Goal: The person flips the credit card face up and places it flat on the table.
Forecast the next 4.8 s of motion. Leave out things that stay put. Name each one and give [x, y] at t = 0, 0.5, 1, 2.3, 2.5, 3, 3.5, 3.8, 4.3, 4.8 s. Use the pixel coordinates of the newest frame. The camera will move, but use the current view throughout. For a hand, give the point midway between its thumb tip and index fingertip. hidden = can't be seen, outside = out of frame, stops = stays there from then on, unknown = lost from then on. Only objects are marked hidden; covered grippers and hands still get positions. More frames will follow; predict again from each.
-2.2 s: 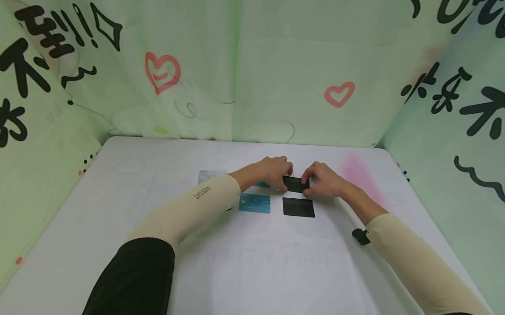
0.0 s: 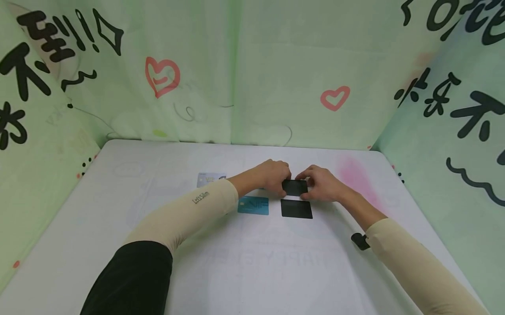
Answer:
black credit card: [294, 187] [294, 188] [294, 187] [296, 187] [297, 186] [302, 187] [309, 184] [313, 181] stops
right hand: [304, 188] [305, 187] [307, 188] [311, 187] [313, 187] [317, 186] [323, 181] [326, 177] stops

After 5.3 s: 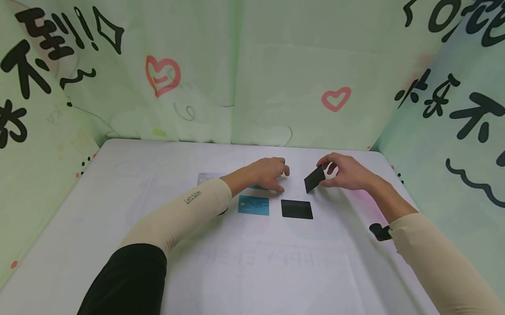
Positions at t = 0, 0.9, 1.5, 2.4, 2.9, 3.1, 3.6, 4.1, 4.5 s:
black credit card: [314, 179] [311, 178] [310, 178] [305, 178] [297, 179] stops
right hand: [324, 175] [314, 179] [312, 183] stops

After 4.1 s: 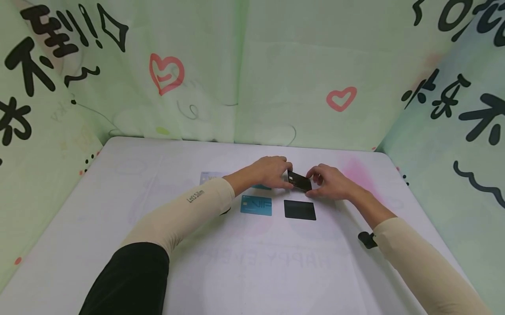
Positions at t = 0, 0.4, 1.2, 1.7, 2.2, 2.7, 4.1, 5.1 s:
left hand: [297, 179] [295, 182] [293, 183] [294, 183] [294, 182] [294, 183] [295, 205] [295, 208]
right hand: [313, 186] [313, 186] [313, 186] [313, 186] [313, 184] [315, 184] [315, 205] [317, 210]

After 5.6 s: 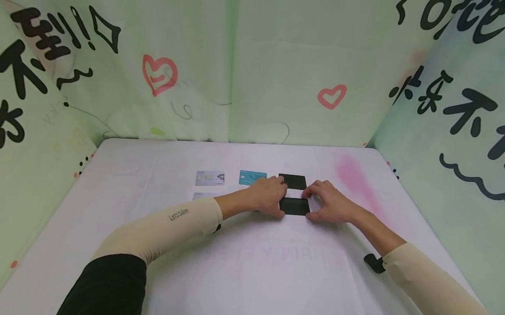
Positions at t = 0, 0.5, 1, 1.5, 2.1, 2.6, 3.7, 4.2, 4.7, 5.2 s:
black VIP card: [294, 207] [294, 205] [294, 205] [293, 205] [294, 204] [295, 204] [303, 202] [310, 199] [315, 198] [317, 195]
right hand: [311, 206] [311, 205] [310, 205] [310, 205] [310, 206] [310, 206] [318, 200] [325, 198] [329, 195] [328, 191]

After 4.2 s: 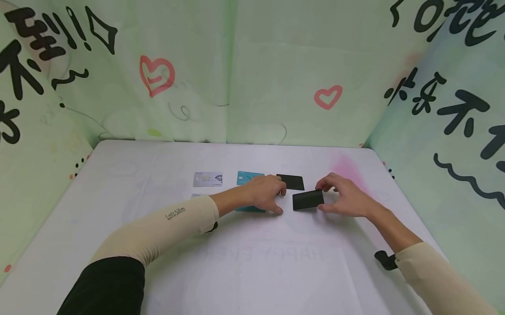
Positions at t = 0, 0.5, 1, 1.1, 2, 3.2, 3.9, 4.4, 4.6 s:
right hand: [323, 198] [326, 195] [326, 191] [325, 190] [317, 192] [312, 196] [311, 200] stops

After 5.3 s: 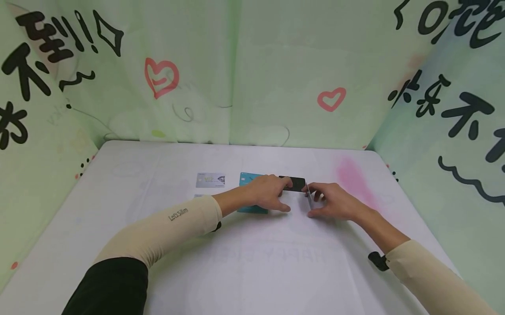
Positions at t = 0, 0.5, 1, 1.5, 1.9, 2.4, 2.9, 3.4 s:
black VIP card: [309, 198] [308, 199] [308, 200] [305, 200] [303, 200] [301, 201] [297, 204] [294, 204]

